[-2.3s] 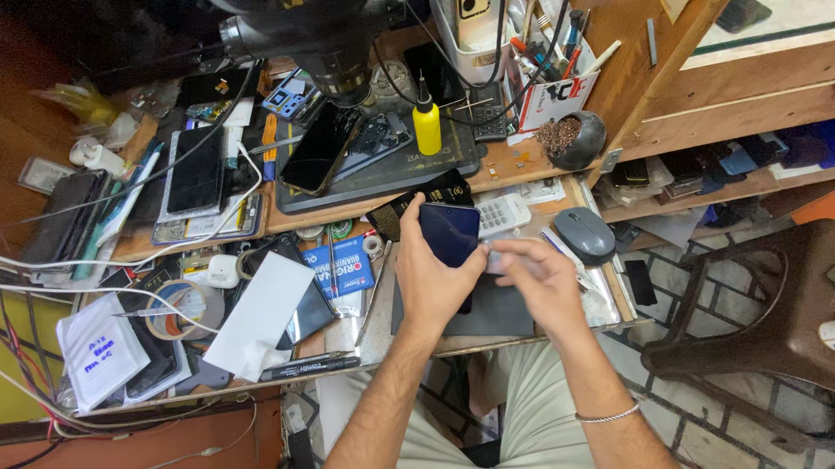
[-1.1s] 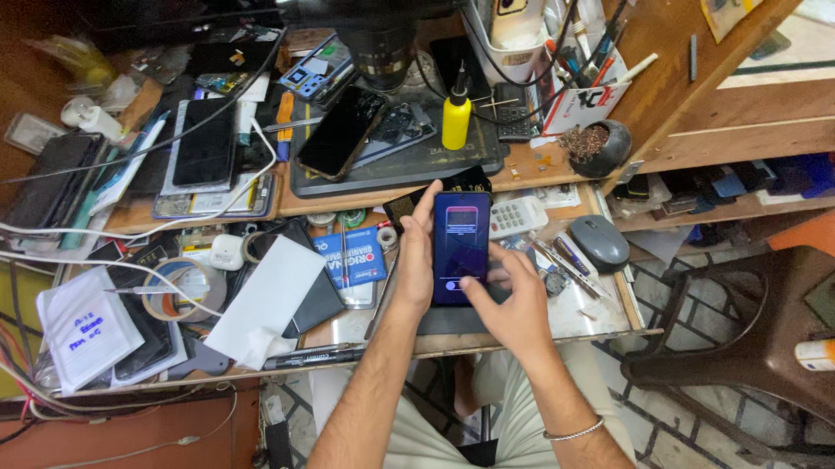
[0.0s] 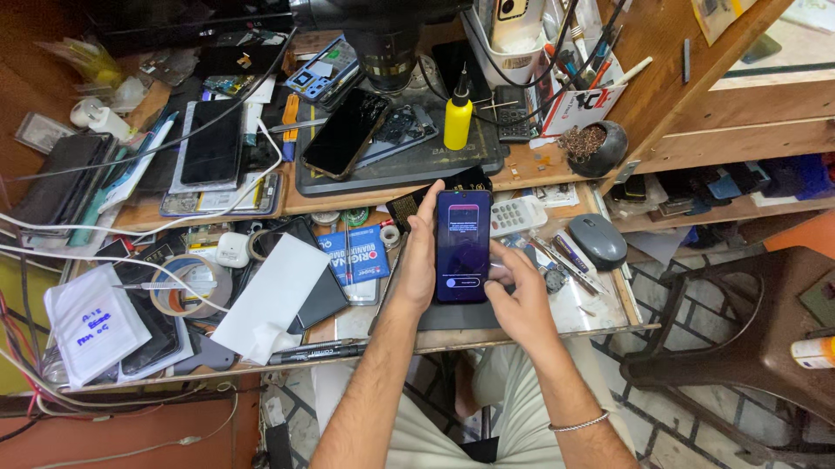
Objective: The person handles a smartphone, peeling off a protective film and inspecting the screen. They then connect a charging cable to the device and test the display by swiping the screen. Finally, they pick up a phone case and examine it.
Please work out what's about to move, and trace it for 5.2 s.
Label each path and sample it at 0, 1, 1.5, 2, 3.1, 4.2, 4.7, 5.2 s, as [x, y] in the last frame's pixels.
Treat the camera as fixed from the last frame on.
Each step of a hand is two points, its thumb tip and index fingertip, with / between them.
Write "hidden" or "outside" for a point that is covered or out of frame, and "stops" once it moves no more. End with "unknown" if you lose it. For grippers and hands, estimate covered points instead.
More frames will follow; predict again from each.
dark blue smartphone: [462, 248] [462, 246] [460, 251] [477, 253] [464, 286] [467, 287] [466, 293] [473, 286]
clear plastic film: hidden hidden [526, 262] [688, 225] [511, 335] [490, 363] [484, 360] [506, 349]
left hand: [408, 215]/[443, 181] [424, 214]/[438, 192] [455, 227]/[446, 192] [502, 267]/[469, 201] [487, 289]/[459, 265] [484, 292]/[461, 269] [488, 298]/[455, 268] [499, 295]/[453, 245]
right hand: [486, 283]/[484, 238] [458, 286]/[506, 226] [505, 262]/[522, 233] [614, 252]/[613, 250] [504, 295]/[505, 284] [493, 295]/[502, 287] [492, 296]/[498, 286] [518, 291]/[518, 281]

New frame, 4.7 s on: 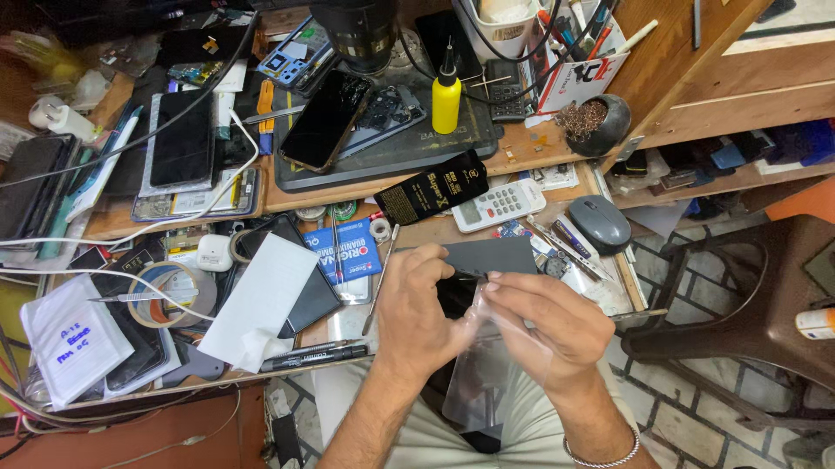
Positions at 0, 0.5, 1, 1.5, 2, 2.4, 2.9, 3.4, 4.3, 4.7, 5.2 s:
dark blue smartphone: [458, 292] [466, 284] [478, 284] [487, 275] [504, 277] [502, 276] [498, 279] stops
clear plastic film: [480, 365] [503, 351] [528, 358] [538, 332] [583, 335] [578, 330] [576, 334] [567, 336] [570, 333] [564, 335] [582, 343]
left hand: [483, 294]/[445, 266] [494, 290]/[442, 242] [498, 290]/[469, 246] [507, 286]/[465, 226] [517, 286]/[493, 237] [518, 284]/[493, 238] [514, 284]/[486, 243] [518, 288]/[494, 245] [515, 293]/[490, 249] stops
right hand: [486, 294]/[492, 285] [514, 288]/[513, 277] [521, 284]/[521, 276] [533, 273]/[538, 258] [545, 264]/[557, 260] [545, 265]/[543, 256] [539, 266]/[546, 260] [527, 270]/[527, 259] [514, 274]/[521, 261] [506, 274]/[512, 259] [537, 277]/[534, 264]

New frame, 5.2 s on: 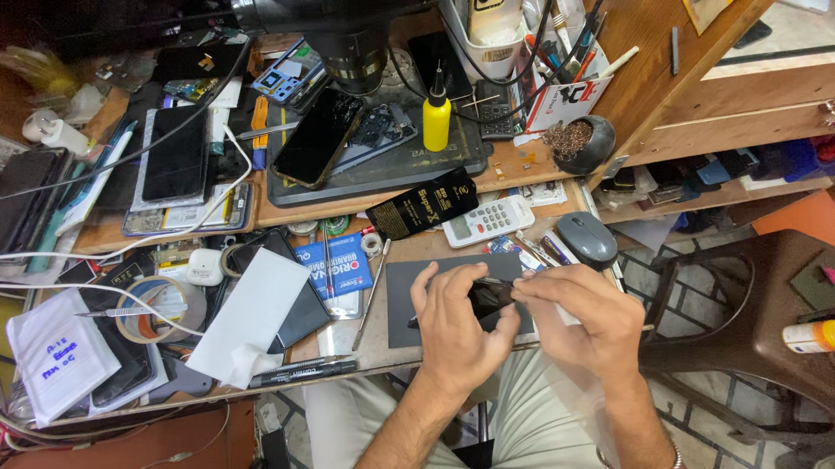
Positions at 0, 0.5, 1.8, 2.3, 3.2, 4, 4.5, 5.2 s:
dark blue smartphone: [488, 298] [481, 302] [461, 299] [452, 304] [450, 297] [461, 274] [425, 263] [422, 274]
clear plastic film: [571, 358] [554, 355] [556, 355] [547, 360] [531, 360] [532, 324] [570, 193] [488, 201]
left hand: [507, 306]/[479, 268] [505, 307]/[479, 269] [490, 311]/[458, 293] [480, 315]/[452, 297] [478, 301]/[457, 278] [474, 272]/[450, 259] [445, 260]/[413, 229] [416, 245]/[417, 229]
right hand: [528, 292]/[523, 280] [503, 294]/[506, 283] [505, 301]/[505, 289] [501, 305]/[494, 292] [487, 296]/[488, 282] [490, 267]/[489, 253] [509, 248]/[506, 225] [490, 278]/[500, 219]

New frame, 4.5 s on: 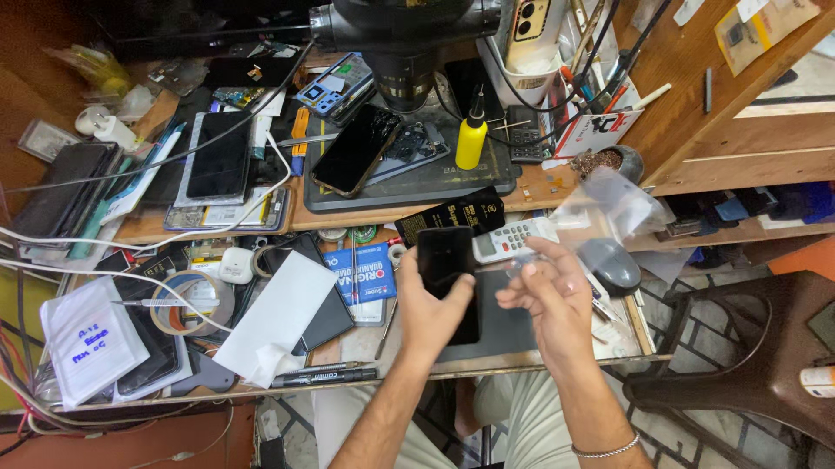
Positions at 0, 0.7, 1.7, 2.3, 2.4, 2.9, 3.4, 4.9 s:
dark blue smartphone: [447, 276] [442, 287] [441, 299] [441, 303] [441, 304] [443, 302] [460, 290] [456, 287]
clear plastic film: [594, 219] [507, 222] [482, 253] [481, 242] [483, 243] [489, 237] [517, 268] [529, 269]
left hand: [467, 275]/[437, 243] [439, 259]/[440, 243] [446, 274]/[421, 229] [447, 279]/[426, 235] [449, 279]/[428, 233] [455, 277]/[429, 233] [420, 242]/[435, 229] [397, 242]/[437, 223]
right hand: [531, 268]/[528, 245] [510, 296]/[523, 239] [465, 303]/[463, 299] [467, 306]/[464, 307] [469, 306]/[465, 309] [470, 305]/[468, 305] [491, 303]/[476, 289] [497, 289]/[485, 271]

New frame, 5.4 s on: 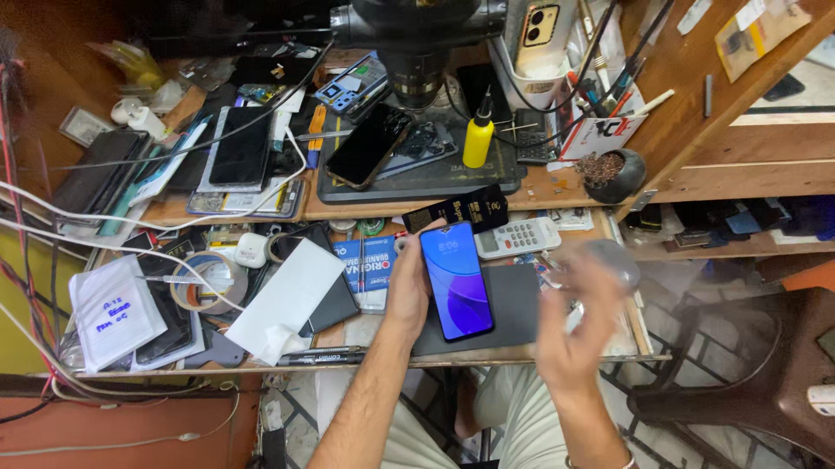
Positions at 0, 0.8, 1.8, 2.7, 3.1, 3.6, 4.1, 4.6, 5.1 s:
dark blue smartphone: [457, 281] [458, 285] [466, 285] [483, 264] [486, 267] [484, 266] [484, 267] [489, 268] [473, 270]
clear plastic film: [587, 267] [519, 282] [535, 266] stops
left hand: [411, 238]/[442, 223] [426, 234]/[436, 230] [414, 235]/[452, 221] [454, 260]/[473, 252] [458, 263]/[477, 256] [454, 262]/[475, 255] [454, 261]/[475, 255] [458, 265]/[478, 258] [493, 306]/[464, 231]
right hand: [545, 288]/[563, 259] [526, 298]/[553, 269] [490, 299]/[485, 277] [515, 294]/[505, 258] [506, 302]/[509, 257] [507, 298]/[509, 258] [503, 298]/[508, 256] [483, 308]/[506, 257] [503, 297]/[492, 270]

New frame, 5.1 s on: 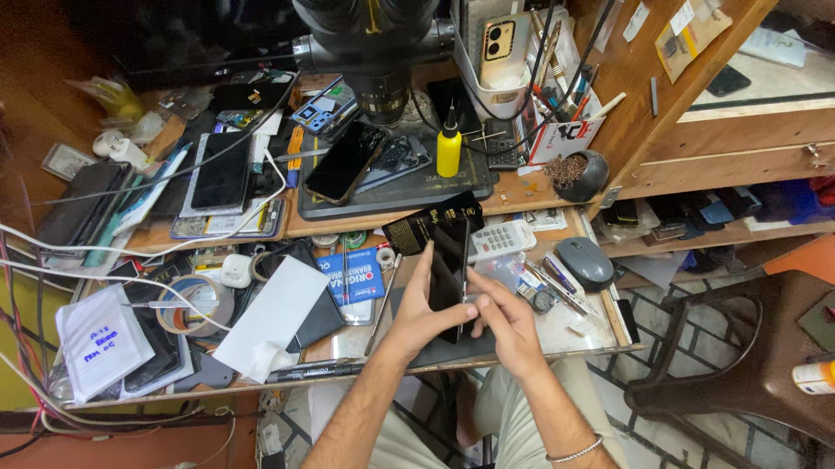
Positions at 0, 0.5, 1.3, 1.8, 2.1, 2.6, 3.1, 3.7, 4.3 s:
left hand: [470, 309]/[439, 239] [477, 321]/[454, 248] [481, 320]/[450, 243] [469, 299]/[440, 240] [427, 262]/[438, 234] [409, 262]/[430, 228] [407, 262]/[429, 230] [395, 260]/[428, 229] [395, 255]/[457, 247]
right hand: [481, 300]/[470, 275] [481, 291]/[476, 289] [480, 292]/[476, 292] [485, 279]/[473, 278] [481, 278]/[472, 270] [476, 280]/[468, 263] [476, 280]/[468, 263] [476, 280]/[466, 260] [493, 272]/[489, 254]

